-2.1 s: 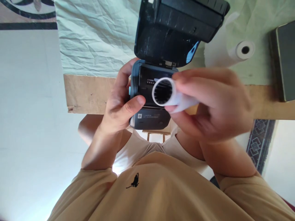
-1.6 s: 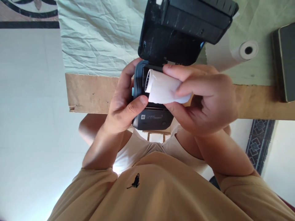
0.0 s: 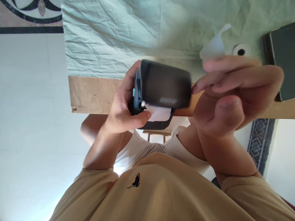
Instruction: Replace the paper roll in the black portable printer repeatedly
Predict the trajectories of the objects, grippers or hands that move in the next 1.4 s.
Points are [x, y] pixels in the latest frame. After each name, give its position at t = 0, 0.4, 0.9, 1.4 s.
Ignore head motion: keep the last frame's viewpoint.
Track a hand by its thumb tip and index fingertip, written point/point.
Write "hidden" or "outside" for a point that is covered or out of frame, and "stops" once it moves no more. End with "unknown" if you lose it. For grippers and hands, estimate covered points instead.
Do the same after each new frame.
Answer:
thin paper roll with wide black core: [158, 113] [156, 118] stops
left hand: [146, 124]/[143, 66] [156, 91]/[132, 18] [136, 109]/[148, 72] [137, 100]/[148, 70]

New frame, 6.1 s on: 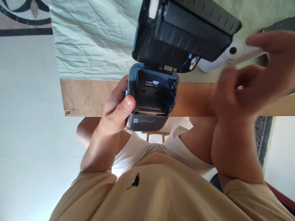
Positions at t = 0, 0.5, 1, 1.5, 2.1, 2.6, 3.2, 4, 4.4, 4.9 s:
black portable printer: [154, 86] [154, 87] [154, 87] [153, 86] [153, 86] [151, 74] [150, 77] [148, 80] [150, 92] [150, 91]
white paper roll with narrow core: [224, 56] [201, 78] [197, 78] [202, 71] [204, 74] [159, 90] [151, 99] [151, 99] [152, 115] [150, 114]
left hand: [123, 99]/[147, 76] [127, 101]/[149, 76] [122, 100]/[148, 77] [131, 99]/[149, 76] [130, 99]/[147, 78] [135, 95]/[147, 84] [126, 102]/[146, 75] [132, 102]/[124, 59] [143, 114]/[135, 60] [123, 93]/[131, 63]
right hand: [229, 66]/[237, 45] [186, 80]/[192, 76] [189, 87]/[190, 70] [192, 83]/[195, 63] [193, 85]/[207, 53] [161, 95]/[151, 90] [156, 106]/[153, 110] [217, 83]/[196, 88] [165, 94]/[161, 65] [156, 99]/[155, 68]

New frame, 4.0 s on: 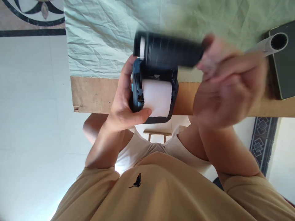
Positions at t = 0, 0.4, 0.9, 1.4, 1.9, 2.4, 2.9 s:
black portable printer: [157, 77] [158, 89] [157, 88] [160, 87] [158, 87] stops
white paper roll with narrow core: [157, 96] [158, 111] [156, 110] [158, 113] [156, 112] stops
left hand: [140, 98]/[133, 57] [150, 110]/[145, 58] [133, 89]/[140, 61] [125, 72]/[153, 69] [119, 72]/[152, 71] [118, 73]/[150, 73] [118, 77]/[138, 91]
right hand: [225, 80]/[205, 84] [173, 90]/[169, 62] [163, 95]/[163, 66] [166, 105]/[169, 55] [167, 103]/[168, 56] [163, 106]/[167, 56] [157, 119]/[167, 53]

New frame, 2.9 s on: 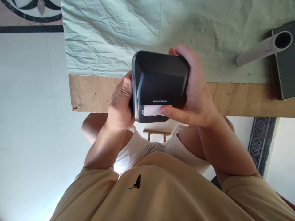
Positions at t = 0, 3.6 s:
thin paper roll with wide black core: [265, 49] [246, 55]
white paper roll with narrow core: [154, 110] [210, 56]
left hand: [118, 75]/[139, 90] [135, 90]/[155, 68]
right hand: [159, 119]/[170, 51] [227, 72]/[243, 32]

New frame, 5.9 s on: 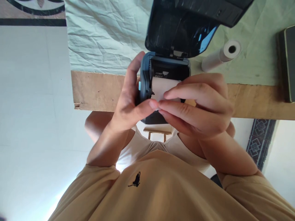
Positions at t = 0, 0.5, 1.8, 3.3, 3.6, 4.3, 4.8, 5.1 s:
black portable printer: [166, 71] [169, 71] [166, 83] [174, 72] [172, 74] [171, 83] stops
thin paper roll with wide black core: [165, 88] [168, 96] [166, 112] [173, 94] [169, 97] [235, 70] [278, 52] [281, 40]
left hand: [145, 98]/[150, 57] [158, 110]/[148, 54] [127, 71]/[148, 61] [156, 89]/[165, 73] [150, 95]/[166, 77] [155, 88]/[166, 80] [160, 90]/[165, 74] [161, 92]/[166, 77]
right hand: [160, 103]/[162, 106] [236, 93]/[239, 67] [177, 106]/[187, 49] [195, 81]/[187, 85] [183, 89]/[180, 89] unknown

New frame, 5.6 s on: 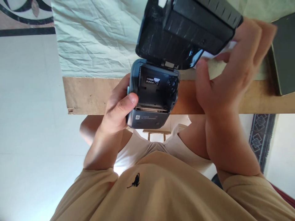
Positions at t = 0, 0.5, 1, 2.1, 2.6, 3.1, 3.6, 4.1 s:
black portable printer: [155, 83] [155, 84] [154, 84] [151, 80] [150, 72] [149, 73] [152, 75] [152, 79]
white paper roll with narrow core: [207, 56] [205, 60] [199, 69] hidden [158, 82] [150, 92] [150, 97] [152, 100]
left hand: [139, 95]/[152, 78] [136, 96]/[150, 78] [139, 96]/[152, 80] [133, 88]/[149, 76] [125, 98]/[145, 81] [134, 92]/[145, 75] [144, 119]/[137, 63] [144, 124]/[129, 62]
right hand: [203, 66]/[214, 30] [195, 68]/[202, 44] [183, 74]/[187, 68] unknown

